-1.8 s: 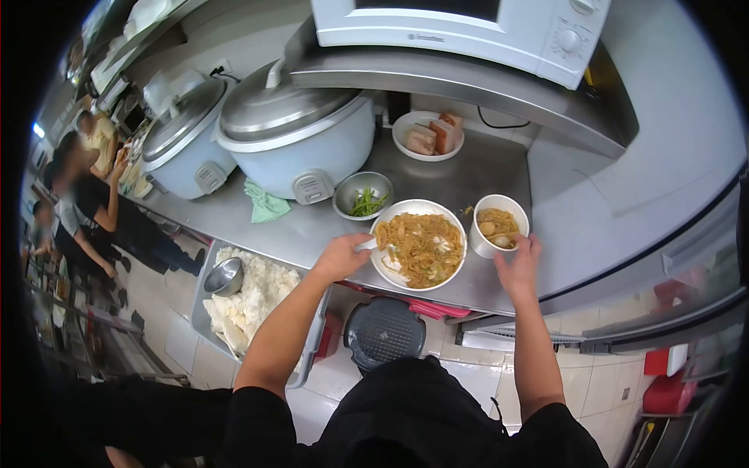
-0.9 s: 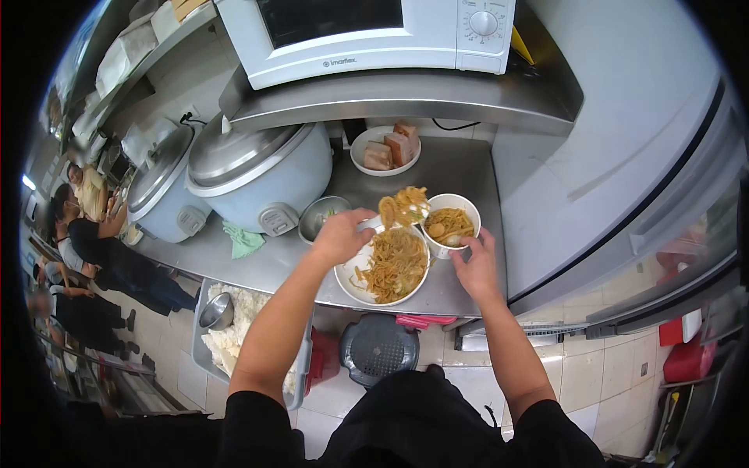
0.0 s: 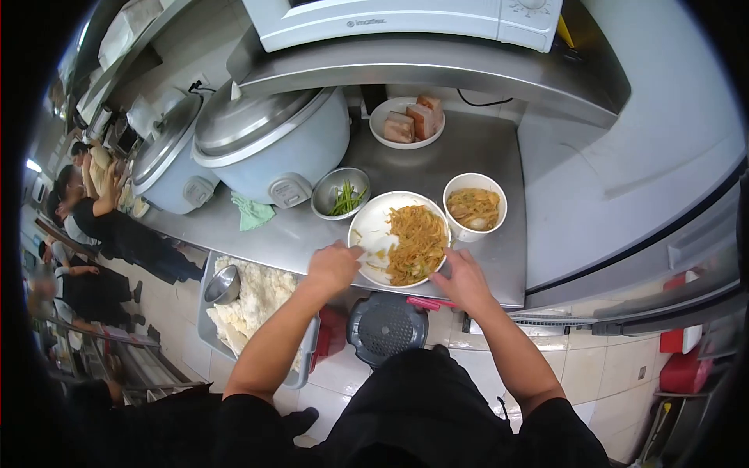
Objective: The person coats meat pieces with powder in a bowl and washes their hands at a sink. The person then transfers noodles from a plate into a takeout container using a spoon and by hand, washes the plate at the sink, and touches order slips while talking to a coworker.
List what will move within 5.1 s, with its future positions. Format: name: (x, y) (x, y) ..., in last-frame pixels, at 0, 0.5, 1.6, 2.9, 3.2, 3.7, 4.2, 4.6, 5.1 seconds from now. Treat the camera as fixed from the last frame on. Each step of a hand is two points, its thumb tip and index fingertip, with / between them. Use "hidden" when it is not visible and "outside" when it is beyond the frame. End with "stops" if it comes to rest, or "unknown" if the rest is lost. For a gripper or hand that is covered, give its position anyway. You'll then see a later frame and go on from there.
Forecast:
white plastic serving spoon: (365, 247) (391, 248) (455, 187) (352, 244) (393, 250) (377, 232) (421, 181) (410, 209) (397, 241)
stir-fried noodles: (417, 243) (415, 243) (412, 255) (412, 255) (412, 256) (402, 246) (456, 186) (475, 208) (475, 208)
left hand: (357, 264)/(359, 252) (389, 258)/(392, 244) (436, 208)/(440, 200) (338, 260)/(345, 245) (384, 257)/(392, 243) (370, 243)/(377, 231) (410, 191)/(416, 178) (458, 204)/(453, 200) (343, 247)/(340, 246)
right hand: (437, 277)/(447, 253) (435, 263)/(445, 253) (488, 208)/(490, 202) (434, 275)/(447, 244) (436, 267)/(443, 244) (421, 236)/(425, 224) (473, 189)/(476, 172) (494, 205)/(497, 200) (440, 288)/(441, 254)

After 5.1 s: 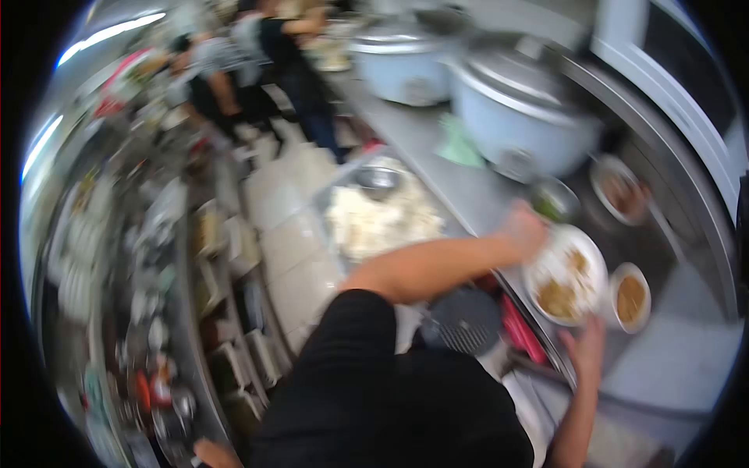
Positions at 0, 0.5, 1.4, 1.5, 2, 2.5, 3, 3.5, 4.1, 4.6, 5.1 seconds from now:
white plastic serving spoon: (576, 276) (548, 287) (637, 272) (644, 272) (564, 287) (559, 292) (552, 265) (551, 295) (641, 264) (561, 257) (556, 296)
left hand: (537, 245)/(532, 241) (538, 285)/(544, 280) (620, 268)/(626, 261) (619, 264)/(627, 259) (549, 287)/(556, 284) (544, 277)/(550, 276) (524, 258)/(537, 254) (546, 293)/(544, 288) (615, 269)/(618, 263) (551, 254)/(557, 248) (549, 294)/(552, 285)
right hand: (565, 335)/(586, 312) (567, 323)/(584, 306) (639, 303)/(651, 293) (634, 311)/(646, 302) (571, 322)/(587, 317) (571, 324)/(593, 313) (559, 322)/(576, 314) (562, 316)/(572, 313) (635, 292)/(643, 282) (578, 329)/(589, 320) (573, 319)/(576, 320)

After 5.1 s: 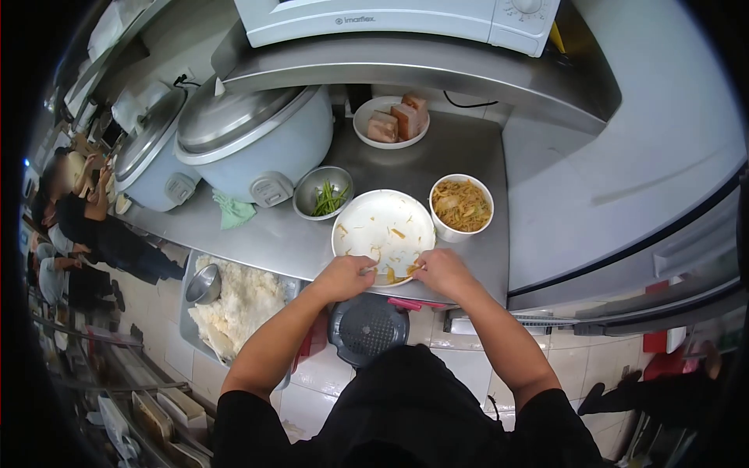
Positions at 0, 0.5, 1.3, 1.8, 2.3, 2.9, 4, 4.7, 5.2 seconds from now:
round white plate: (384, 238) (384, 238) (383, 238) (380, 270) (237, 348) (140, 335) (105, 319) (87, 298) (83, 294)
white paper takeout cup: (460, 207) (460, 207) (463, 206) (465, 217) (303, 275) (164, 270) hidden hidden hidden
white plastic serving spoon: (382, 269) (441, 172) (363, 247) (354, 301) (220, 384) (142, 361) (108, 337) (84, 311) (69, 288)
stir-fried noodles: (461, 205) (461, 205) (463, 203) (469, 214) (304, 270) (161, 267) hidden hidden hidden
left hand: (371, 274)/(372, 263) (412, 206)/(415, 194) (349, 258)/(334, 249) (346, 300)/(351, 287) (209, 381)/(212, 360) (139, 363)/(142, 356) (105, 336)/(106, 332) (86, 312)/(87, 307) (82, 304)/(83, 301)
right hand: (417, 273)/(422, 268) (460, 229)/(470, 228) (485, 216)/(482, 221) (494, 230)/(492, 228) (330, 286)/(330, 272) (170, 267)/(175, 267) (122, 292)/(124, 292) (81, 311)/(78, 311) (69, 285)/(68, 285)

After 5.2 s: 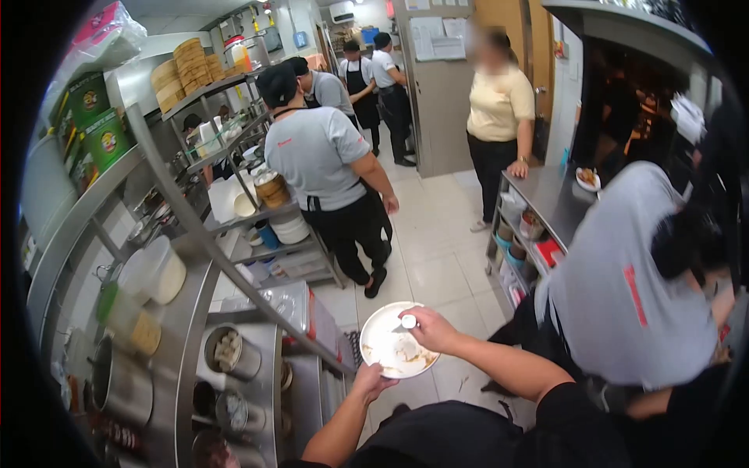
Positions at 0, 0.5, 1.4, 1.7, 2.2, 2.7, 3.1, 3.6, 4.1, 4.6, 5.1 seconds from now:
round white plate: (400, 339) (424, 234) (411, 142) (408, 128) (373, 111) (362, 99) (350, 95) (359, 86) (365, 80) (394, 78) (411, 88)
white plastic serving spoon: (405, 333) (427, 210) (419, 115) (420, 110) (397, 102) (383, 101) (362, 104) (372, 95) (375, 89) (388, 78) (411, 86)
left hand: (385, 367)/(388, 353) (411, 247)/(415, 244) (406, 147)/(404, 151) (403, 133)/(405, 134) (372, 116)/(372, 116) (362, 105)/(362, 105) (349, 99)/(349, 100) (354, 89)/(356, 91) (360, 83)/(361, 84) (388, 78)/(391, 79) (407, 85)/(408, 86)
right hand: (410, 324)/(404, 317) (431, 208)/(428, 203) (419, 117)/(416, 114) (422, 109)/(420, 107) (399, 102)/(396, 100) (384, 104)/(381, 101) (364, 104)/(361, 102) (373, 95)/(372, 94) (376, 89)/(376, 88) (389, 79)/(388, 77) (411, 87)/(412, 86)

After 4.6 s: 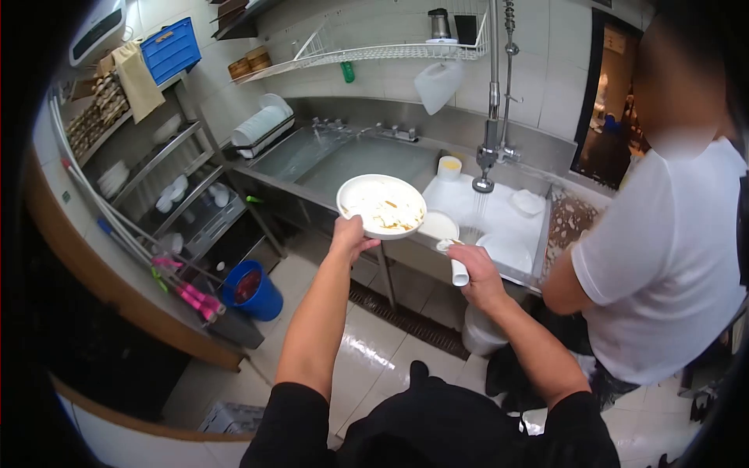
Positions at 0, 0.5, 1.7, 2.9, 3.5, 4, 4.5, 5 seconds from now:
round white plate: (382, 206) (422, 206) (431, 229) (431, 229) hidden hidden hidden hidden
white plastic serving spoon: (454, 261) (471, 216) (466, 219) (457, 251) (526, 458) (630, 439) hidden hidden
left hand: (361, 221)/(365, 215) (406, 198)/(406, 201) (479, 201)/(486, 206) (440, 249)/(442, 247) (514, 454)/(515, 448) (626, 438)/(628, 433) (620, 405)/(616, 406) (675, 398)/(674, 395)
right hand: (464, 270)/(453, 253) (471, 218)/(469, 211) (453, 213)/(466, 205) (454, 261)/(462, 256) outside outside outside unknown

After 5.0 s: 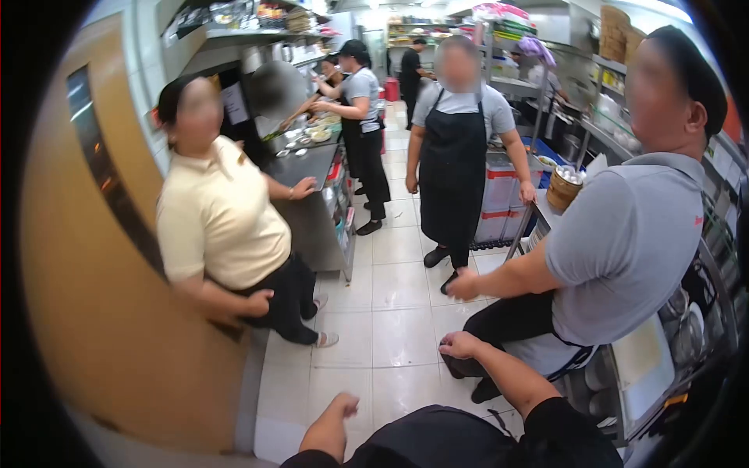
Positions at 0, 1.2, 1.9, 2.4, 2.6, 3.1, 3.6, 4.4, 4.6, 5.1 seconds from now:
white plastic serving spoon: hidden (391, 156) (404, 138) (397, 133) (394, 132) (404, 98) hidden hidden hidden hidden
left hand: (358, 411)/(354, 412) (390, 158)/(387, 164) (401, 137)/(399, 140) (395, 133)/(394, 136) (392, 129)/(391, 133) (398, 99)/(399, 101) (376, 105)/(375, 106) (418, 86)/(418, 87) (421, 86)/(422, 87) (426, 84)/(425, 86)
right hand: (439, 350)/(445, 343) (396, 173)/(402, 175) (438, 157)/(444, 161) (429, 119)/(432, 122) (418, 102)/(420, 104) (423, 106)/(424, 109) (414, 99)/(416, 101) (425, 83)/(427, 84) (429, 84)/(431, 86) (443, 90)/(447, 90)

